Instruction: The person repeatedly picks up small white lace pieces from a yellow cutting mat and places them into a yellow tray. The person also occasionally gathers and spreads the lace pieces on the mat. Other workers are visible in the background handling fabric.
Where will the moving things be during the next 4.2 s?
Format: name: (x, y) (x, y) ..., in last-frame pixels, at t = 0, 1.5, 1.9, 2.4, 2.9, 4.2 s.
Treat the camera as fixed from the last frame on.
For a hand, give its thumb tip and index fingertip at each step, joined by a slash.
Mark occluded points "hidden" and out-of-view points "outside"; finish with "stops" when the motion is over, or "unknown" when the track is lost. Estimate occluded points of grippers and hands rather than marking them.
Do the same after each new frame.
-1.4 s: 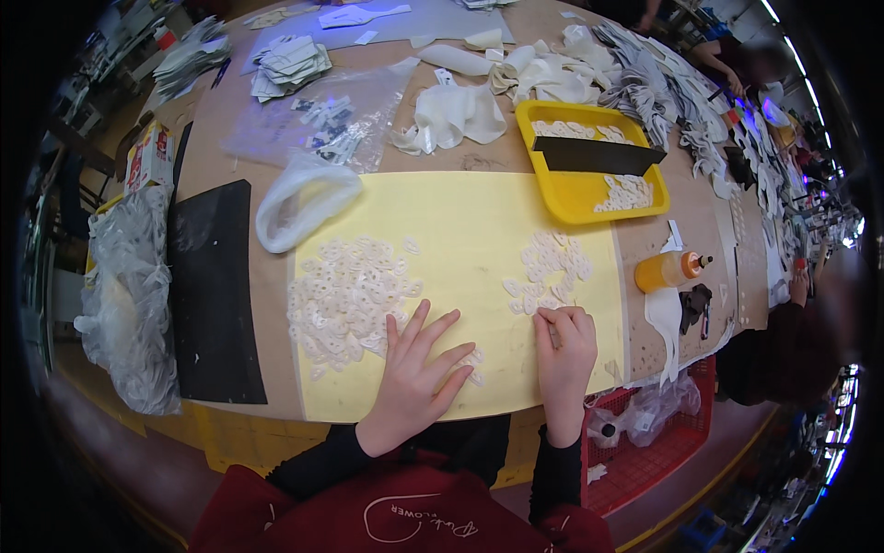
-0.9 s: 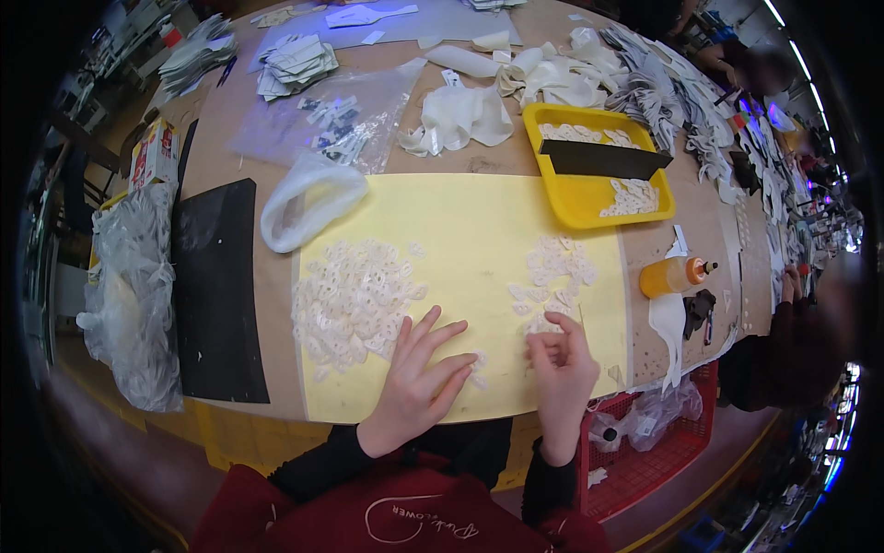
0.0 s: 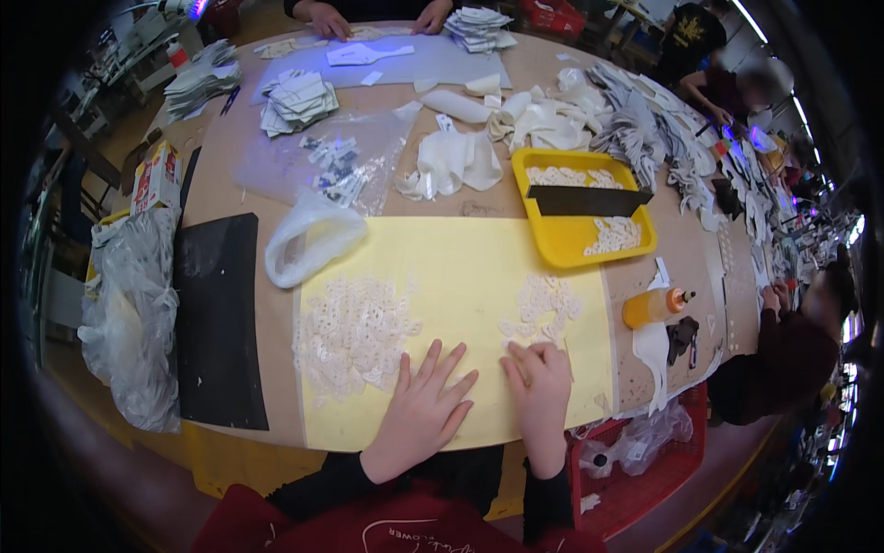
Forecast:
small white lace piece: (508, 348) (504, 364) (501, 365) (504, 375) (477, 387) hidden
left hand: (468, 407)/(475, 375) (449, 397)/(459, 385) (448, 398)/(457, 385) (447, 399)/(459, 388) (447, 398)/(458, 385) (429, 380)/(439, 355)
right hand: (508, 362)/(514, 352) (520, 373)/(522, 356) (507, 377)/(511, 360) (515, 389)/(514, 372) (501, 384)/(494, 369) (485, 345)/(490, 332)

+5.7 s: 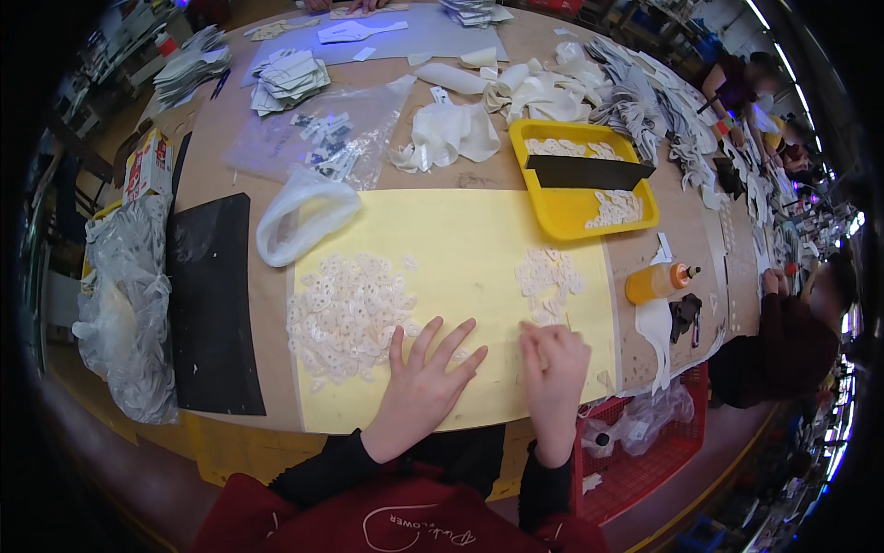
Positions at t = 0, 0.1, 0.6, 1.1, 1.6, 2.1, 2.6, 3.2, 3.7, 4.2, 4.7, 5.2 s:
small white lace piece: hidden hidden hidden (487, 333) (482, 346) (480, 346) (565, 229) hidden hidden hidden hidden hidden
left hand: (462, 377)/(478, 354) (461, 375)/(477, 353) (468, 376)/(480, 344) (455, 363)/(461, 335) (465, 370)/(472, 343) (455, 362)/(462, 340) (449, 360)/(457, 341) (444, 362)/(462, 346) (461, 370)/(460, 332) (494, 396)/(506, 350) (472, 380)/(487, 356) (475, 384)/(488, 361)
right hand: (519, 343)/(522, 327) (536, 322)/(543, 299) (527, 315)/(532, 295) (493, 334)/(495, 324) (487, 353)/(492, 332) (482, 349)/(489, 341) (565, 238)/(565, 220) (579, 281)/(583, 265) (500, 337)/(499, 321) (532, 356)/(538, 341) (520, 370)/(525, 356) (515, 374)/(524, 363)

